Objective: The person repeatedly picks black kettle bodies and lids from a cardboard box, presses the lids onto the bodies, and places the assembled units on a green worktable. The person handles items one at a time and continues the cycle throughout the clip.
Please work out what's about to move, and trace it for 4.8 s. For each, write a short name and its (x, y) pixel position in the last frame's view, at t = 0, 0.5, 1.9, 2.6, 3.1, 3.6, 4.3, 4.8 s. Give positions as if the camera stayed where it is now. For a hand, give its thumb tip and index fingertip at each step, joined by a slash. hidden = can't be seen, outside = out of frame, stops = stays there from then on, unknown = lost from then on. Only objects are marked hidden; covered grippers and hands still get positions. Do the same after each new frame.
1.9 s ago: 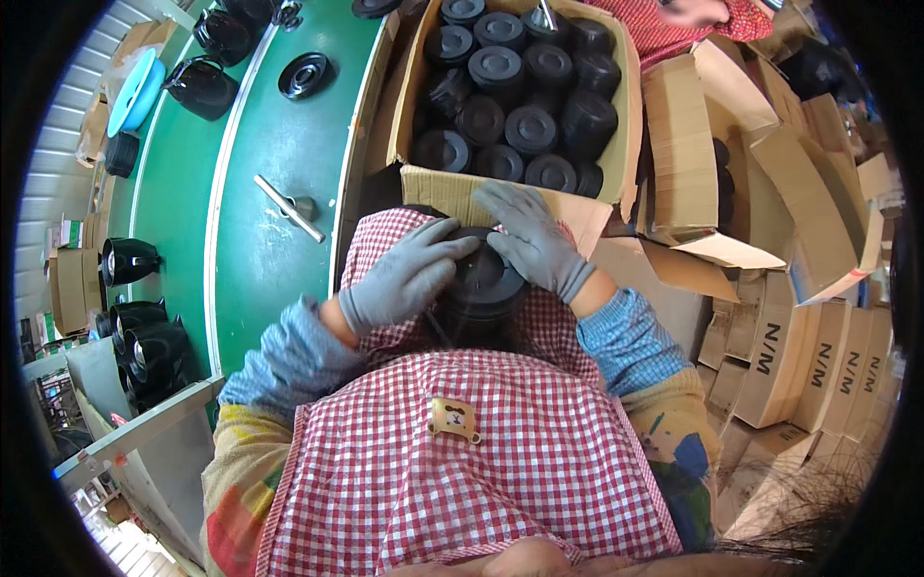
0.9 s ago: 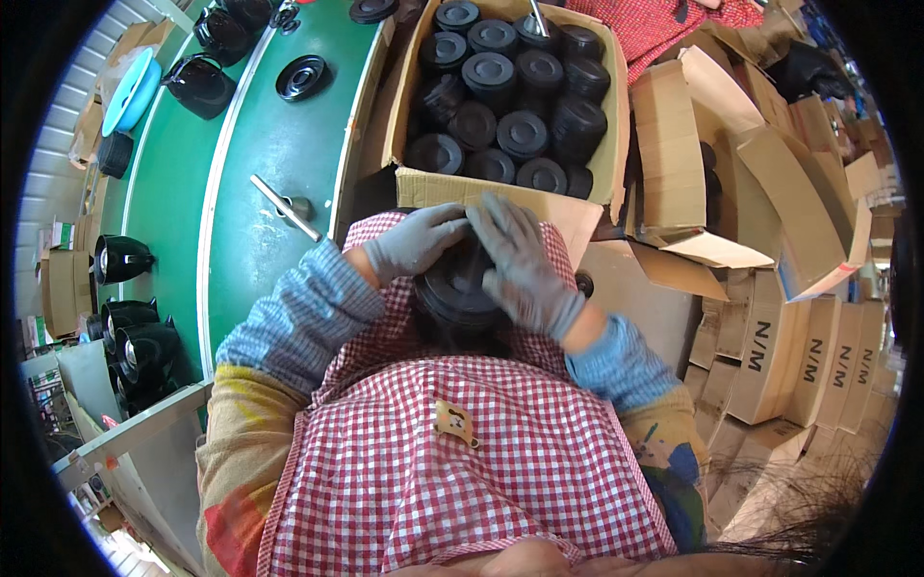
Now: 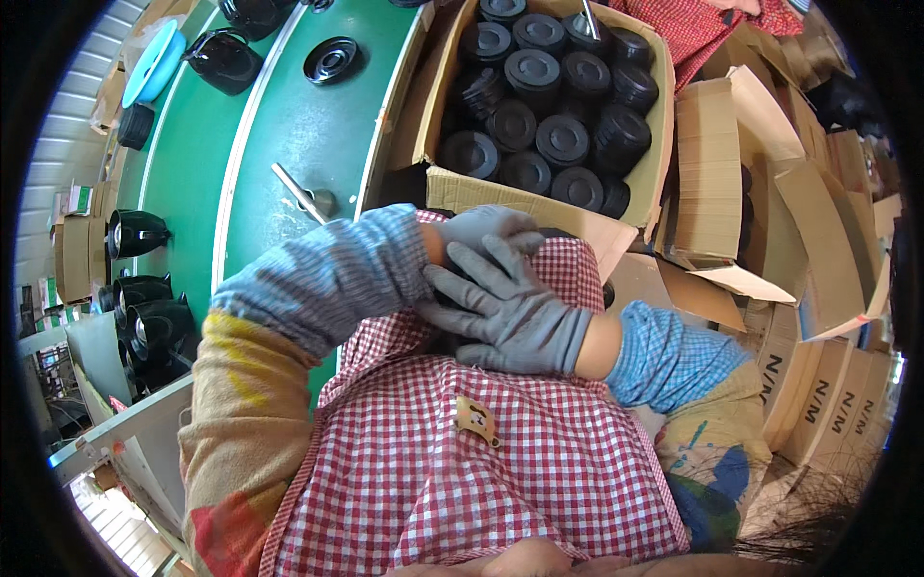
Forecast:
black kettle body: (450, 342) (453, 343) (483, 352) (491, 344) (491, 340) (502, 337) (486, 336) (495, 340)
round black lid: hidden hidden (487, 290) (491, 281) (508, 288) (514, 281) (501, 282) (507, 285)
left hand: (533, 254)/(527, 244) (516, 260)/(519, 246) (424, 175)/(457, 166) (446, 281)/(470, 243) (459, 196)/(483, 181) (477, 267)/(487, 237) (361, 192)/(408, 170) (456, 222)/(494, 224)
right hand: (457, 361)/(419, 316) (472, 364)/(427, 321) (534, 296)/(524, 257) (573, 225)/(515, 194) (584, 294)/(583, 232) (566, 252)/(533, 214) (628, 243)/(580, 193) (593, 245)/(538, 213)

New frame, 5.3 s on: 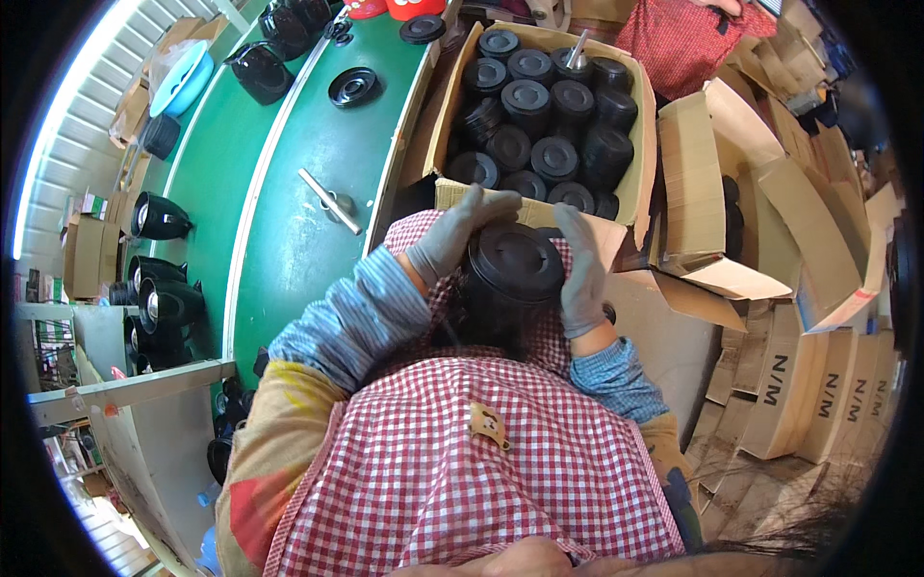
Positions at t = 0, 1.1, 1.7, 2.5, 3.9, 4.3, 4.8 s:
black kettle body: (504, 313) (489, 299) (498, 285) (512, 305) (434, 276) (446, 295) (499, 281)
round black lid: (515, 261) (497, 268) (510, 254) (530, 262) hidden hidden hidden
left hand: (470, 183)/(508, 197) (536, 247)/(556, 247) (527, 240)/(545, 239) (463, 172)/(500, 175) (361, 253)/(398, 251) (358, 268)/(401, 261) (474, 305)/(481, 286)
right hand: (572, 247)/(559, 212) (520, 311)/(483, 247) (510, 281)/(491, 224) (605, 272)/(588, 232) (474, 350)/(513, 220) (482, 359)/(505, 267) (526, 192)/(527, 164)

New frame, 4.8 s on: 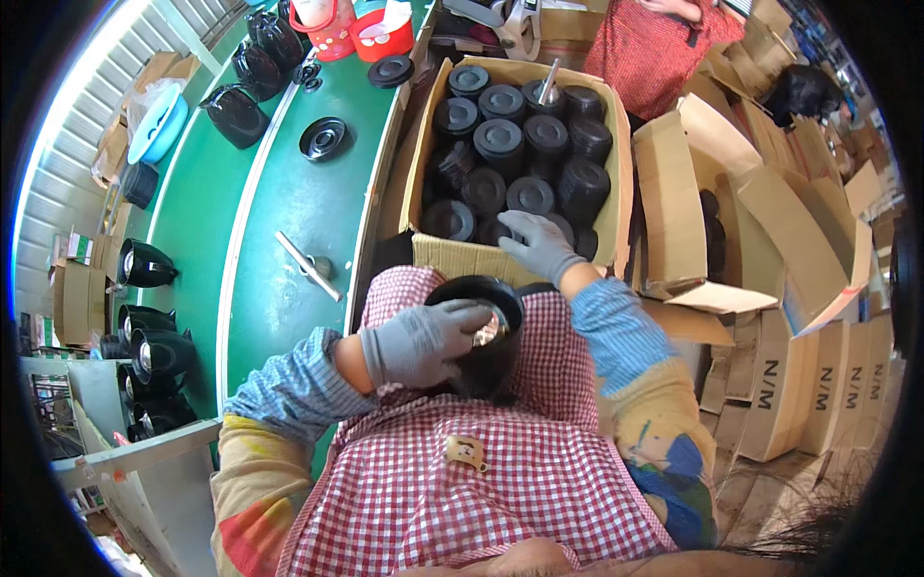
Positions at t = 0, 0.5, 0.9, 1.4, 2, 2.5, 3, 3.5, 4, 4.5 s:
black kettle body: (479, 346) (494, 307) (491, 320) (494, 345) (487, 353) (484, 356) (497, 351) (488, 349) (496, 363) (482, 362)
round black lid: hidden (446, 166) (495, 162) (513, 293) (499, 316) (490, 316) (515, 307) (499, 307) (506, 320) (488, 324)
left hand: (456, 372)/(462, 352) (481, 345)/(487, 337) (485, 325)/(479, 314) (466, 266)/(501, 258) (482, 296)/(501, 304) (478, 294)/(497, 282) (476, 293)/(504, 268) (475, 272)/(495, 272) (477, 334)/(489, 297) (481, 278)/(486, 258)
right hand: (502, 244)/(503, 214) (453, 186)/(448, 165) (524, 185)/(519, 171) (558, 321)/(536, 294) (522, 315)/(519, 320) (517, 317)/(506, 311) (565, 294)/(530, 261) (526, 326)/(511, 289) (522, 306)/(504, 278) (495, 381)/(487, 289)

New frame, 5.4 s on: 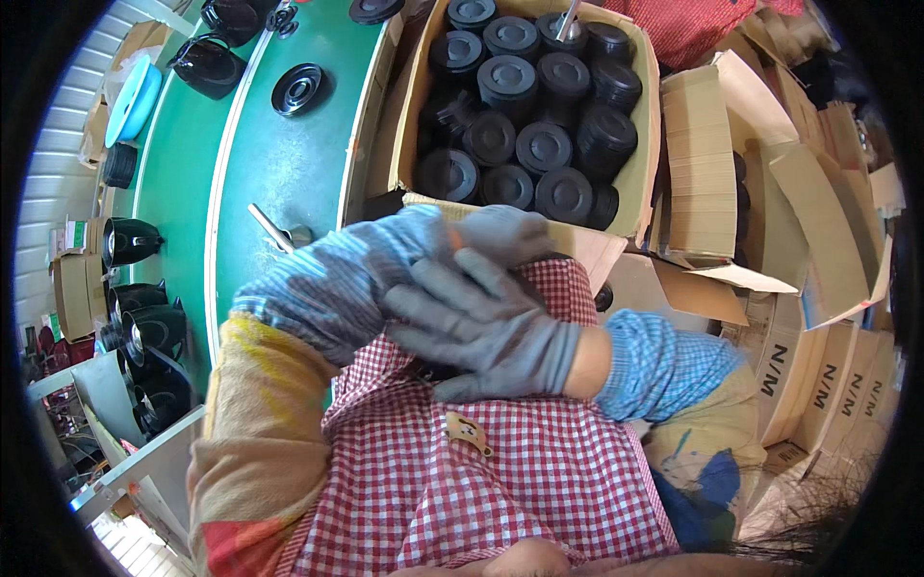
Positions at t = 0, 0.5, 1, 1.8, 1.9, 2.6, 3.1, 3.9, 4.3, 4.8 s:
black kettle body: (442, 369) (462, 357) (463, 366) (481, 374) stops
round black lid: hidden hidden (466, 336) (487, 325) stops
metal T-handle wrench: (282, 235) (282, 235) (282, 235) (446, 297) (484, 321) (496, 334) (495, 330) (508, 320) (493, 302) (502, 296)
left hand: (543, 266)/(547, 256) (531, 263)/(532, 259) (479, 269)/(482, 259) (399, 291)/(393, 261) (450, 326)/(446, 293) (456, 371)/(459, 325) (465, 339)/(467, 319) (515, 375)/(533, 342) (592, 378)/(585, 361) (548, 410)/(546, 398)
right hand: (461, 378)/(425, 317) (488, 372)/(450, 316) (494, 384)/(453, 305) (477, 322)/(461, 240) (510, 332)/(493, 274) (523, 334)/(485, 298) (518, 342)/(486, 296) (518, 317)/(507, 292) (517, 241)/(489, 232) (485, 262)/(493, 259)

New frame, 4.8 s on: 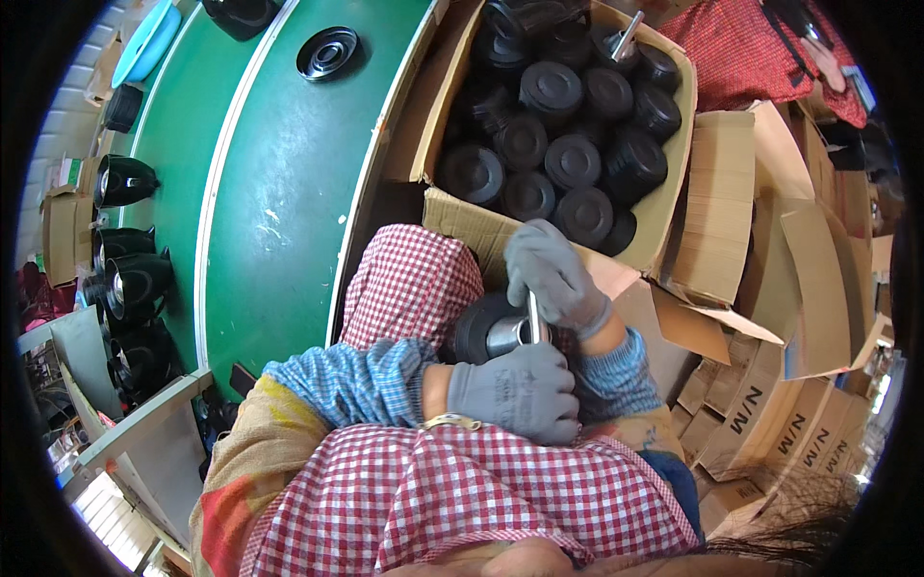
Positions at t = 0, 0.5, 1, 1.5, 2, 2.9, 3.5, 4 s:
black kettle body: (474, 339) (474, 339) (485, 363) (478, 355) (473, 329) (485, 358) (497, 351) (492, 351)
round black lid: (494, 330) (494, 330) (506, 318) (498, 298) (491, 280) (516, 305) (516, 292) (510, 297)
metal T-handle wrench: (528, 323) (528, 285) (572, 214) (294, 207) (295, 196) stops
left hand: (552, 435)/(552, 424) (410, 292)/(445, 251) (479, 381)/(506, 327) (488, 339)/(506, 299) (458, 326)/(467, 246) (473, 236)/(514, 245) (397, 259)/(431, 246) (446, 217)/(502, 217)
right hand: (512, 282)/(520, 280) (570, 304)/(574, 275) (601, 248)/(598, 239) (313, 207)/(321, 193) (554, 276)/(544, 230) (552, 403)/(547, 330) (544, 303)/(527, 282) (624, 303)/(606, 243)

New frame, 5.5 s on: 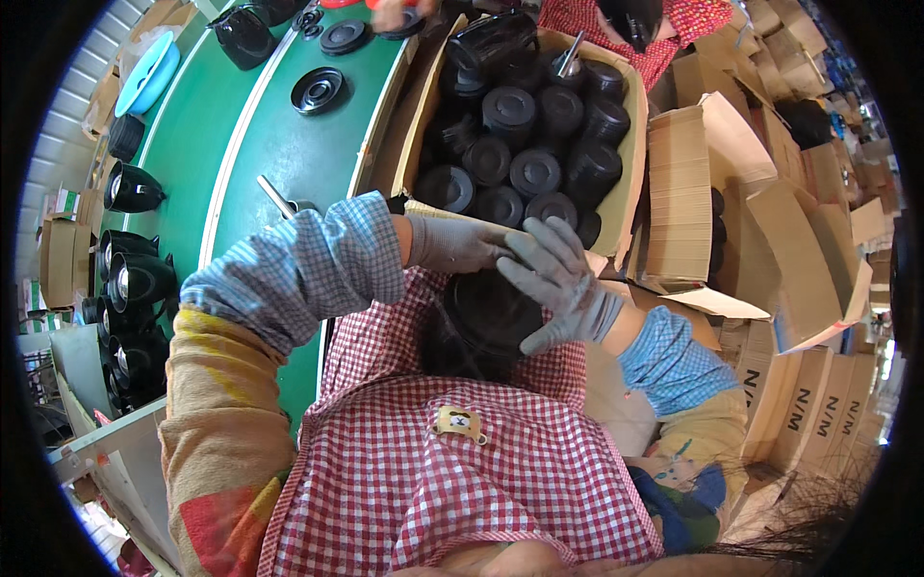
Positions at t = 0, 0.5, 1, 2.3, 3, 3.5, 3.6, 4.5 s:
black kettle body: (474, 338) (460, 335) (447, 338) (437, 338) (467, 298) (315, 230) (286, 223) (204, 80)
round black lid: (492, 303) (471, 304) hidden hidden (517, 250) (422, 216) (377, 200) hidden
left hand: (507, 263)/(515, 262) (517, 285)/(533, 279) (509, 281)/(516, 279) (520, 279)/(511, 278) (349, 263)/(352, 242) (252, 291)/(284, 279) (231, 277)/(262, 271) (205, 82)/(191, 89)
right hand: (512, 350)/(480, 276) (485, 348)/(444, 295) (472, 363)/(426, 315) (452, 357)/(416, 304) (510, 337)/(539, 247) (469, 229)/(435, 207) (483, 217)/(456, 192) (526, 272)/(524, 251)

